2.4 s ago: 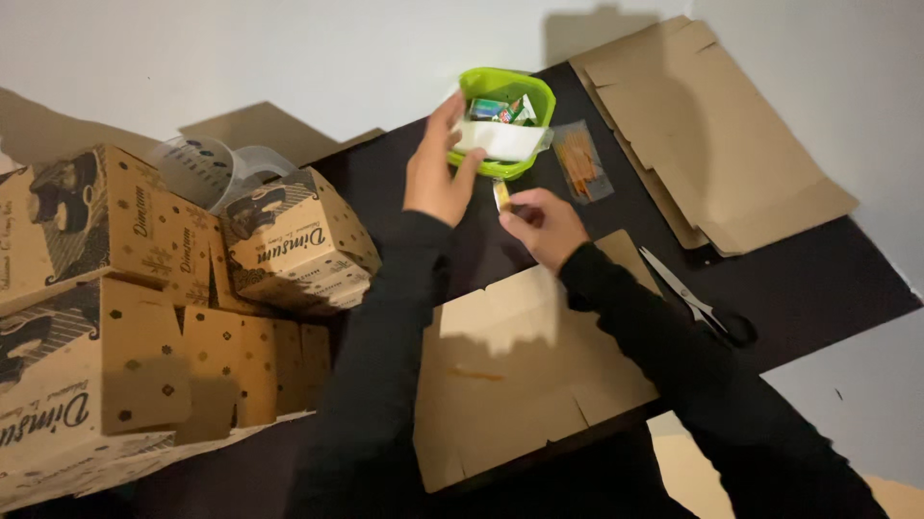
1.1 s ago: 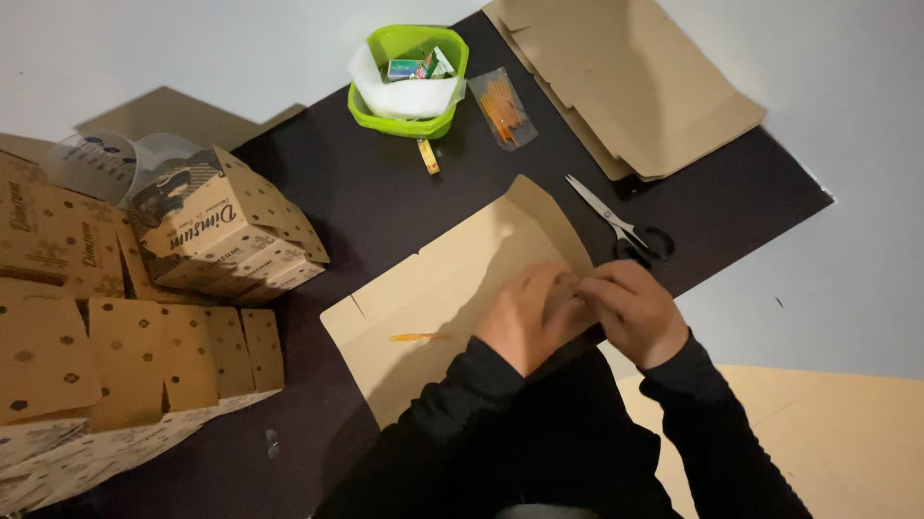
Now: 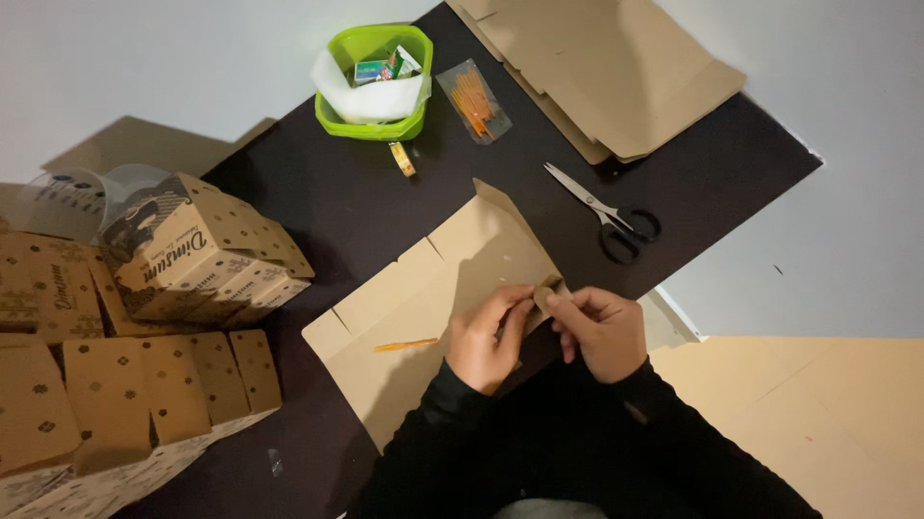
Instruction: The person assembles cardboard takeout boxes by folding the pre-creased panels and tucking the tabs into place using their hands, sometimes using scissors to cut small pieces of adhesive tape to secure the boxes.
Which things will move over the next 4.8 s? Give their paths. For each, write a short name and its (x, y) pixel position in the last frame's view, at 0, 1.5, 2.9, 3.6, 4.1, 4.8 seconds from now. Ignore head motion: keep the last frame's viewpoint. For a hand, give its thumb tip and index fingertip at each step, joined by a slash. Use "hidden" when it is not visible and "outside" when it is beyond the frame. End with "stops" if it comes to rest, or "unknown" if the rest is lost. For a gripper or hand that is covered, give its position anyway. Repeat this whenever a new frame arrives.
brown cardboard Dimsum takeout box: (430, 310) (437, 321) (522, 205) (552, 180) (557, 182) (558, 188)
left hand: (531, 299)/(536, 286) (552, 308)/(548, 305) (622, 373)/(598, 337) (526, 312)/(521, 309) (536, 316)/(522, 298) (542, 324)/(531, 302)
right hand: (550, 298)/(557, 318) (525, 221)/(538, 194) (663, 297)/(664, 303) (566, 312)/(566, 305) (545, 316)/(545, 320) (547, 314)/(553, 324)

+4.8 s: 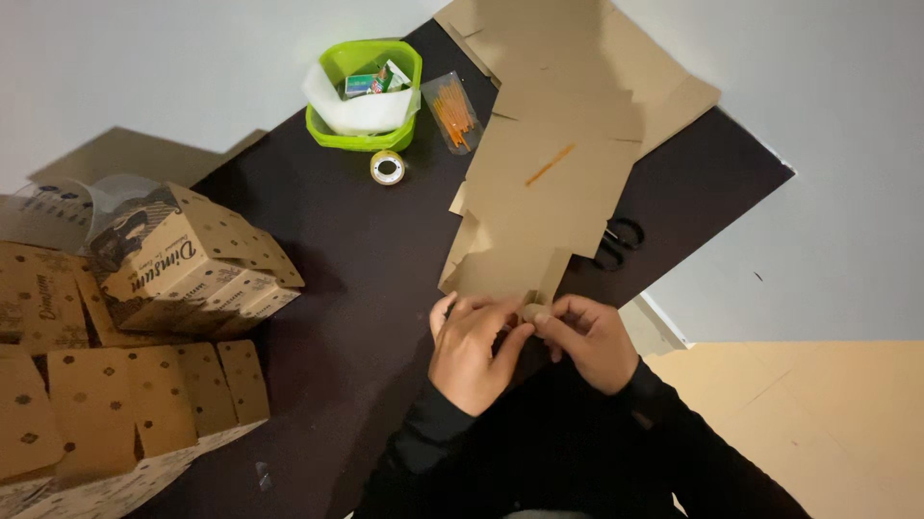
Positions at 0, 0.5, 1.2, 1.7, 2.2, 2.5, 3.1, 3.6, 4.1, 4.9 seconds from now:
brown cardboard Dimsum takeout box: (546, 195) (547, 188) (556, 202) (554, 205) (516, 230) (515, 221) (508, 217) (472, 224) (479, 222) (489, 232)
left hand: (531, 326)/(521, 304) (541, 341)/(528, 303) (547, 338)/(569, 297) (577, 308)/(560, 308) (588, 248)/(562, 240) (552, 244)/(545, 237) (527, 257)/(530, 241) (490, 272)/(503, 247) (519, 246)/(507, 223) (522, 266)/(532, 242)
right hand: (536, 317)/(542, 327) (531, 321)/(540, 324) (602, 264)/(632, 251) (575, 259)/(588, 236) (565, 301)/(578, 268) (546, 318)/(571, 284) (559, 314)/(565, 304) (558, 309)/(556, 314) (545, 309)/(551, 298) (552, 297)/(564, 289)

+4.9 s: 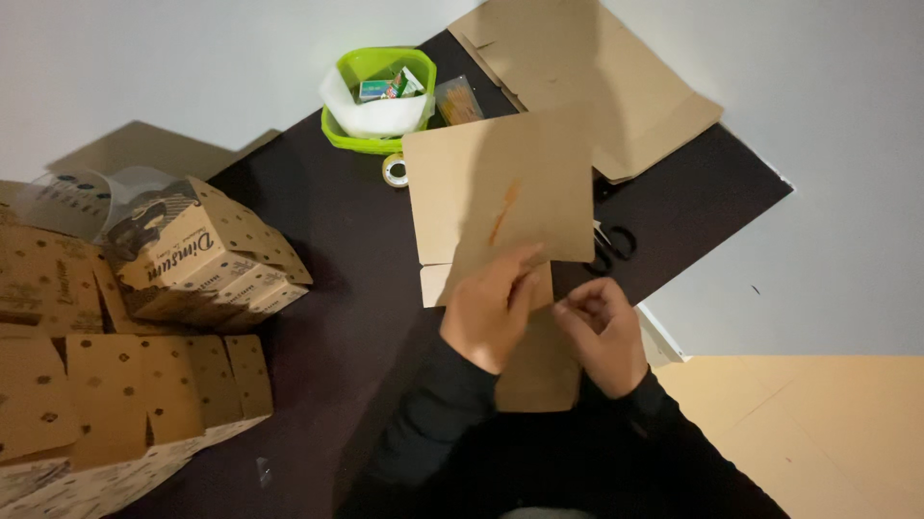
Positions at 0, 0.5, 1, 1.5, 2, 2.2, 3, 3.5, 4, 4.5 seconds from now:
brown cardboard Dimsum takeout box: (502, 238) (534, 232) (489, 293) (512, 266) (538, 262) (578, 315) (513, 267) (522, 262) (476, 279) (468, 293)
left hand: (536, 271)/(546, 248) (546, 284)/(547, 264) (550, 309)/(545, 313) (560, 319)/(549, 328) (523, 336)/(522, 350) (503, 340)/(507, 339) (339, 287)/(360, 251) (582, 380)/(612, 330) (499, 328)/(500, 332) (529, 333)/(520, 324)
right hand: (561, 304)/(573, 296) (561, 333)/(567, 332) (572, 319)/(570, 328) (555, 324)/(556, 331) (534, 350)/(545, 336) (610, 305)/(591, 290) (593, 312)/(570, 312) (541, 349)/(536, 341) (518, 344)/(518, 344) (537, 313)/(550, 324)

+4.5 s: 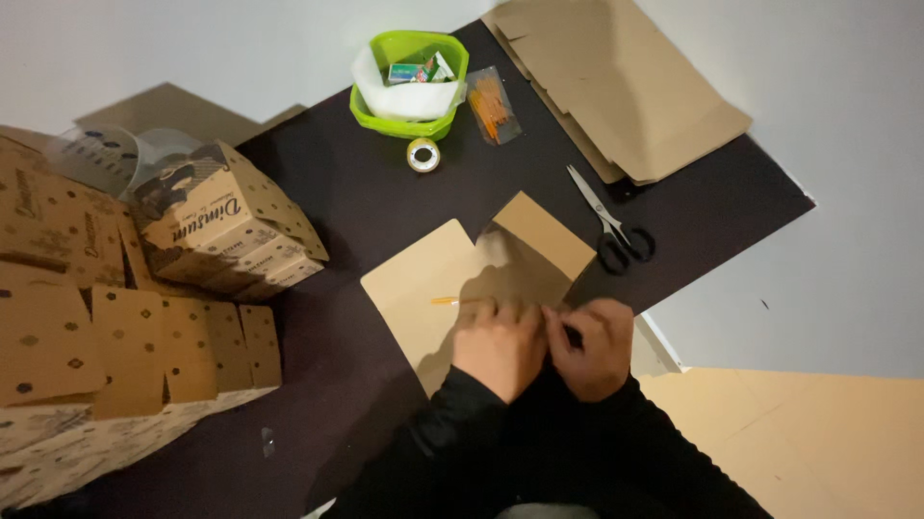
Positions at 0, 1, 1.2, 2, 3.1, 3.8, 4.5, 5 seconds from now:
brown cardboard Dimsum takeout box: (484, 281) (488, 277) (490, 277) (486, 277) (490, 302) (488, 303) (504, 325) (497, 317)
left hand: (541, 326)/(532, 316) (533, 322)/(529, 312) (535, 317)/(528, 310) (540, 320)/(544, 320) (515, 290)/(524, 285) (525, 284)/(530, 309) (514, 303)/(510, 299) (524, 317)/(526, 324)
right hand: (552, 306)/(565, 318) (588, 287)/(593, 301) (591, 286)/(595, 293) (586, 276)/(590, 272) (550, 293)/(561, 281) (543, 302)/(548, 300) (546, 300)/(551, 297) (533, 301)/(543, 301)

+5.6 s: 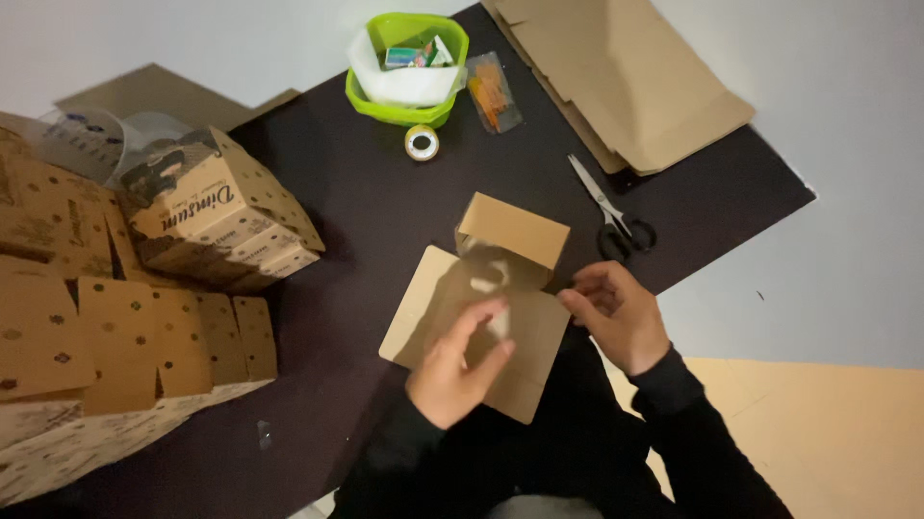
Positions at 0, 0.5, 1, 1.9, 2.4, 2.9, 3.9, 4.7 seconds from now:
brown cardboard Dimsum takeout box: (488, 296) (473, 280) (480, 271) (494, 261) (512, 244) (511, 242) (495, 234) (497, 233)
left hand: (512, 342)/(503, 298) (528, 404)/(516, 344) (467, 323)/(480, 307) (459, 344)/(448, 348) (480, 317)/(477, 314) (490, 317)/(483, 310) (508, 327)/(503, 303) (507, 323)/(507, 305)
right hand: (561, 296)/(575, 279) (556, 316)/(568, 292) (516, 348)/(523, 314) (535, 339)/(533, 336) (536, 326)/(570, 297) (535, 323)/(583, 298) (516, 325)/(534, 321) (519, 323)/(536, 322)

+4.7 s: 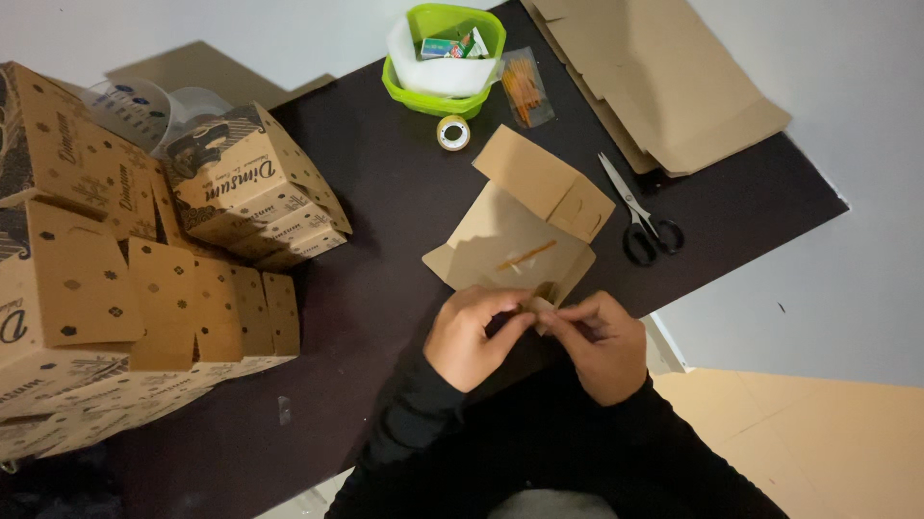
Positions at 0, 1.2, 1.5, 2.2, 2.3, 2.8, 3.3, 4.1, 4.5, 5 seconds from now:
brown cardboard Dimsum takeout box: (527, 223) (500, 293) (486, 296) (447, 317) (445, 329) (458, 287) (454, 261) (439, 247) (438, 248) (457, 245)
left hand: (533, 312)/(533, 294) (410, 340)/(438, 329) (418, 266)/(418, 229) (436, 225)/(453, 228) (437, 231)/(453, 242) (464, 239)/(434, 221) (457, 239)/(446, 255) (473, 289)/(474, 251) (491, 297)/(498, 240) (488, 326)/(485, 254)
right hand: (543, 315)/(560, 315) (672, 235)/(670, 235) (540, 239)/(541, 226) (494, 247)/(495, 242) (495, 248)/(500, 247) (514, 243)/(525, 246) (512, 242)/(519, 251) (483, 271)/(495, 270) (473, 276)/(487, 276) (485, 266)/(536, 220)

